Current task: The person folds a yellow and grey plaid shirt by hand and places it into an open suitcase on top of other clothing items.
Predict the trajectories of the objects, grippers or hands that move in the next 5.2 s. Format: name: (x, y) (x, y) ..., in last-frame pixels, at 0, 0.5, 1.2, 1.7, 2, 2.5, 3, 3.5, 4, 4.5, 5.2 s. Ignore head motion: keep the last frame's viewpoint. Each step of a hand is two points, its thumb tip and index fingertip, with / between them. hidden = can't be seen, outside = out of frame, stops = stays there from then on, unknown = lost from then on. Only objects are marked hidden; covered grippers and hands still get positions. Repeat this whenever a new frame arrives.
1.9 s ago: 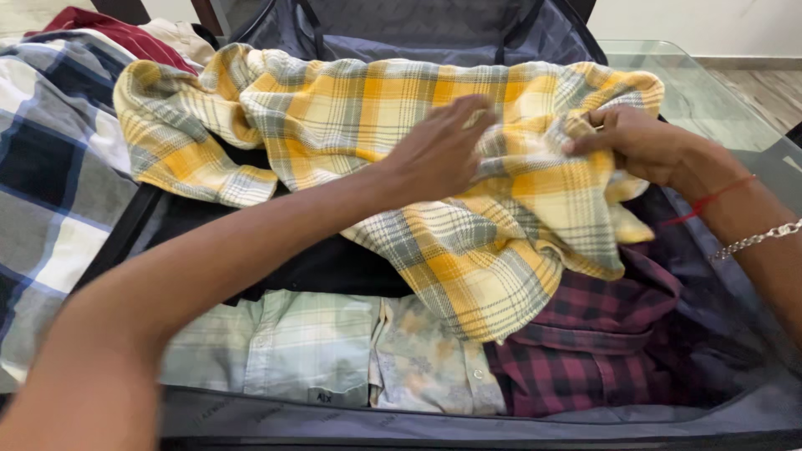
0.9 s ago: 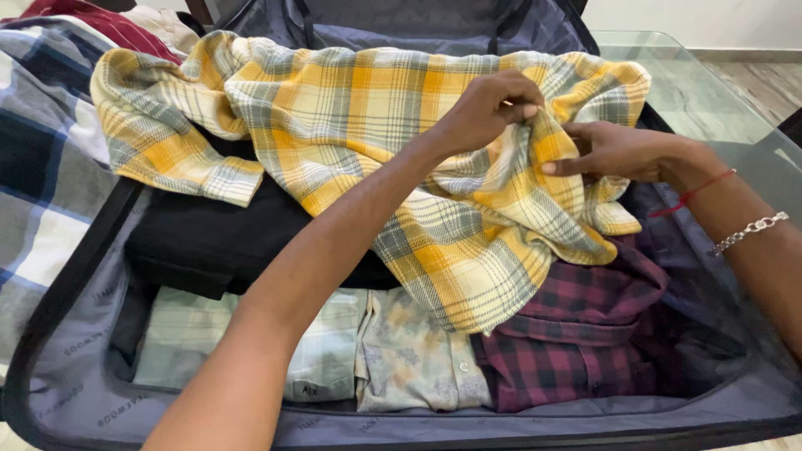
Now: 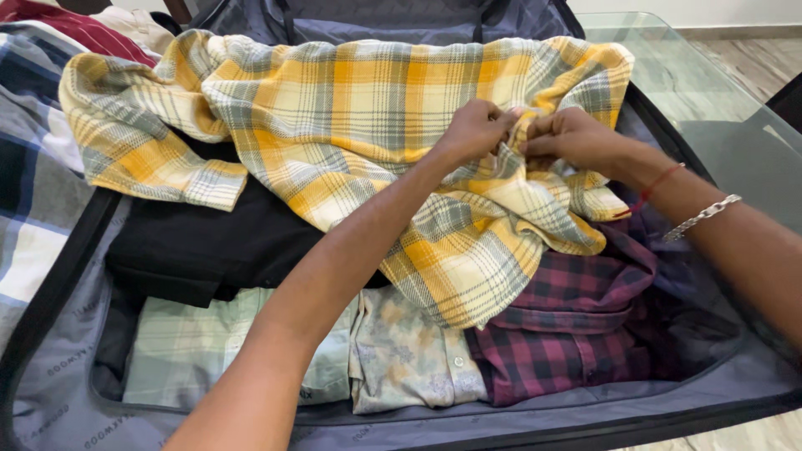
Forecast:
yellow and grey plaid shirt: (395, 148) (371, 140) (369, 138) (393, 139) (399, 151) (400, 149) (411, 143) (419, 140) (429, 148) (437, 139) (460, 122)
left hand: (518, 117)/(503, 137) (498, 46)/(506, 65) (466, 47)/(478, 57) (585, 114)/(586, 114) (629, 228)/(600, 214) (565, 197)/(571, 169) (608, 211)/(627, 199) (363, 222)/(355, 205) (280, 124)/(264, 132) (252, 83)/(277, 83) (254, 139)/(267, 118)
right hand: (525, 147)/(518, 150) (511, 142)/(537, 148) (530, 173)/(520, 136) (574, 249)/(551, 211) (593, 264)/(588, 253) (623, 213)/(629, 212) (609, 221)/(635, 169) (621, 302)/(599, 252) (387, 266)/(386, 230) (327, 190)/(339, 187) (382, 182)/(370, 168)

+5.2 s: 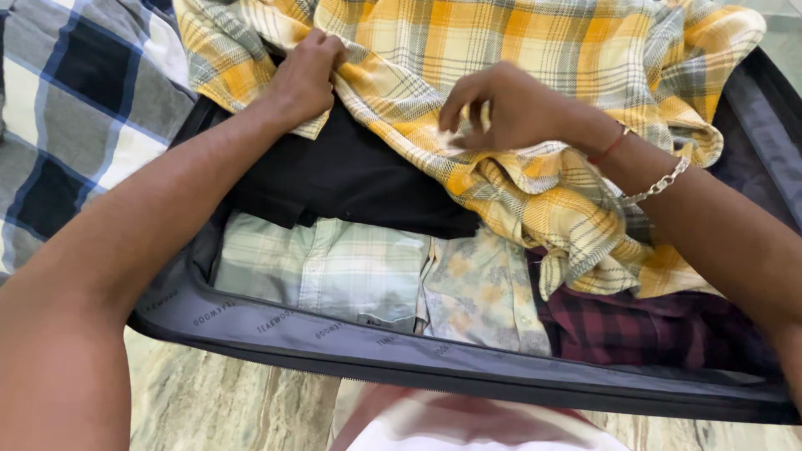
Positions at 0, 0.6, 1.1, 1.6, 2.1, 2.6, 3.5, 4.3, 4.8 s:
yellow and grey plaid shirt: (551, 81) (548, 83) (526, 90) (517, 89) (481, 110) (474, 118) (488, 131) (491, 122) (492, 118)
left hand: (324, 83)/(339, 61) (331, 66)/(331, 56) (325, 50)/(323, 31) (318, 57)/(319, 39) (304, 26)/(302, 23) unknown
right hand: (459, 145)/(448, 127) (467, 130)/(444, 117) (445, 171)/(428, 139) (440, 183)/(426, 166) (314, 201)/(291, 202) (245, 231)/(226, 232) (545, 326)/(497, 258) (552, 218)/(546, 184) (600, 186)/(586, 164)

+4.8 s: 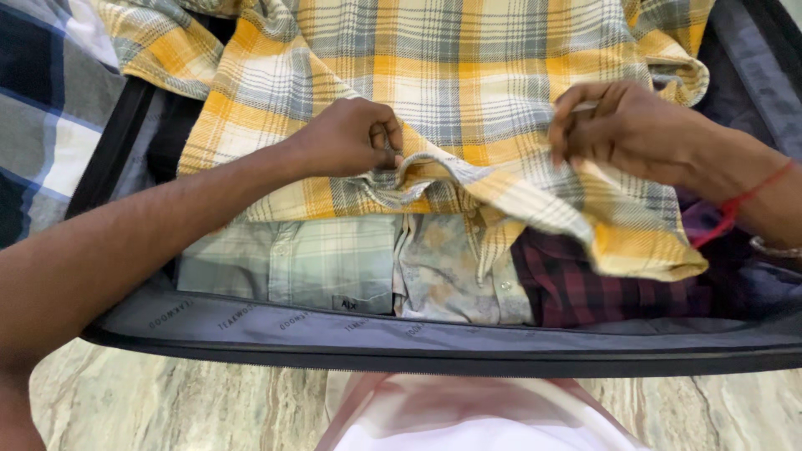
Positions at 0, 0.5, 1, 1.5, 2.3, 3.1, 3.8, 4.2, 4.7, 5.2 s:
yellow and grey plaid shirt: (451, 85) (452, 84) (448, 84) (448, 85) (455, 78) (443, 79) (455, 75) (464, 75) (457, 81) (468, 92)
left hand: (399, 166)/(390, 153) (401, 166)/(392, 155) (388, 203)/(381, 168) (340, 181)/(333, 161) (437, 226)/(468, 198) (463, 253)/(472, 232) (453, 242)/(468, 189) (443, 229)/(475, 192) (442, 223)/(471, 197) (378, 189)/(393, 126)
right hand: (568, 147)/(552, 125) (537, 252)/(521, 216) (565, 165)/(565, 131) (649, 105)/(653, 97) (626, 222)/(638, 182) (653, 117)/(674, 132) (704, 95)/(726, 86) (709, 107)/(745, 85) (506, 303)/(490, 269) (492, 216)/(485, 204)

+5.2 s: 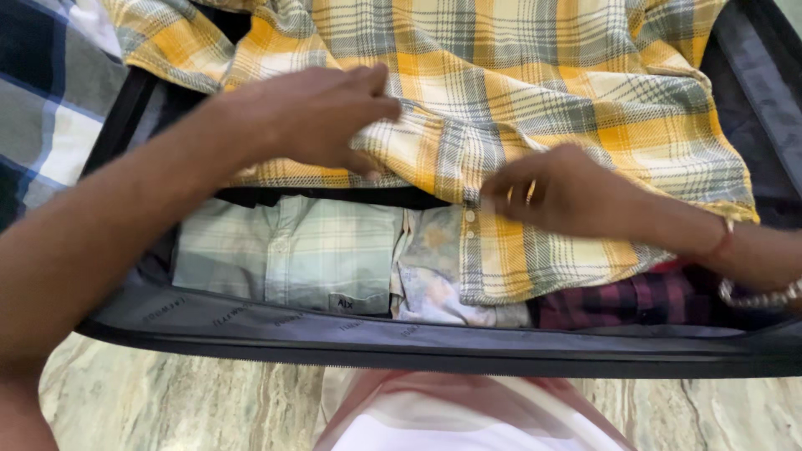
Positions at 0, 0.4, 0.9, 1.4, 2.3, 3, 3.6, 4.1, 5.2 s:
yellow and grey plaid shirt: (470, 85) (462, 74) (464, 91) (467, 100) (451, 90) (448, 89) (453, 97) (453, 93) (459, 89)
left hand: (375, 184)/(391, 119) (245, 203)/(246, 135) (166, 235)/(181, 215) (224, 254)/(225, 234) (447, 305)/(436, 277) (474, 320)/(485, 306) (415, 256)/(418, 219) (340, 199)/(351, 169) (213, 170)/(199, 146)
right hand: (491, 214)/(484, 201) (432, 134)/(443, 98) (495, 284)/(476, 272) (498, 293)/(469, 277) (496, 266)/(526, 256) (487, 256)/(504, 252) (523, 306)/(489, 297) (580, 183)/(573, 143) (690, 206)/(676, 204)

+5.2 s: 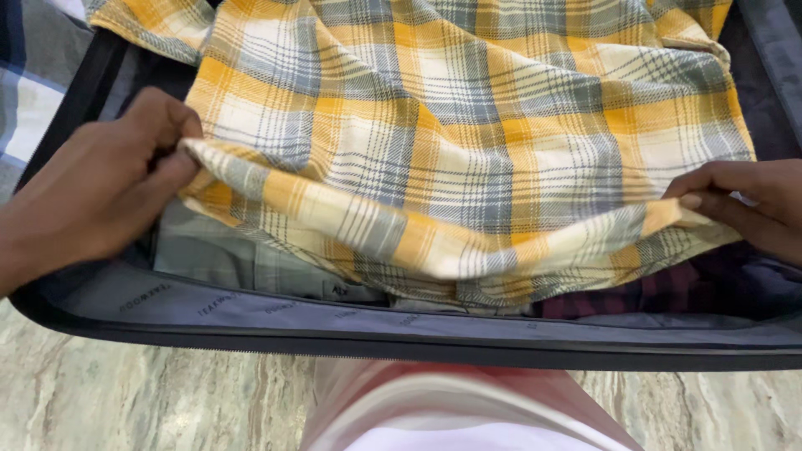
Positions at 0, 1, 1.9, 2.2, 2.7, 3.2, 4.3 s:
yellow and grey plaid shirt: (457, 81) (458, 93) (457, 94) (457, 94) (451, 86) (447, 97) (434, 104)
left hand: (204, 162)/(189, 138) (213, 236)/(217, 197) (220, 207)/(170, 167) (211, 191)/(138, 125) (130, 149)/(98, 121) (199, 237)/(183, 196) (378, 269)/(372, 259)
right hand: (687, 203)/(673, 201) (717, 269)/(704, 227) (715, 197)/(727, 197) (723, 206)/(739, 205) (743, 201)/(748, 195) (731, 233)/(725, 210) (554, 235)/(547, 236)

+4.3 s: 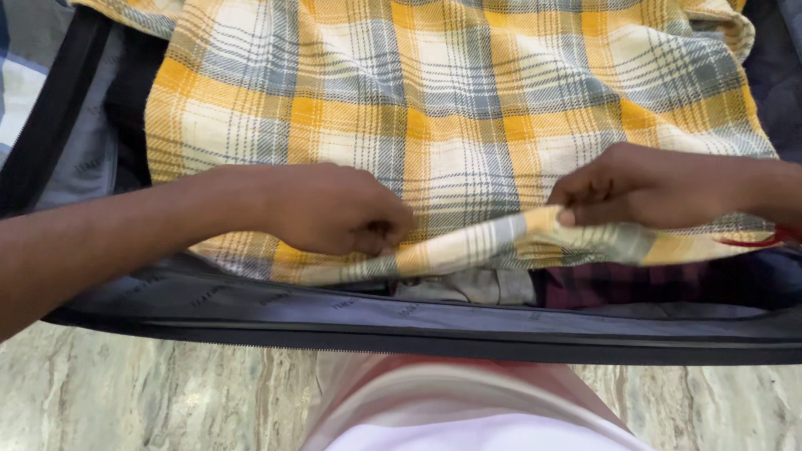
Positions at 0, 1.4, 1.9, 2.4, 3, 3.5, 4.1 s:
left hand: (384, 256)/(377, 245) (404, 281)/(410, 255) (402, 268)/(410, 251) (441, 300)/(441, 291) (430, 311)/(455, 310) (398, 241)/(415, 181) (315, 185)/(318, 176)
right hand: (565, 222)/(557, 223) (559, 180)/(558, 157) (541, 300)/(526, 287) (522, 276)/(513, 266) (508, 309)/(492, 298) (514, 303)/(481, 281) (578, 163)/(587, 126)

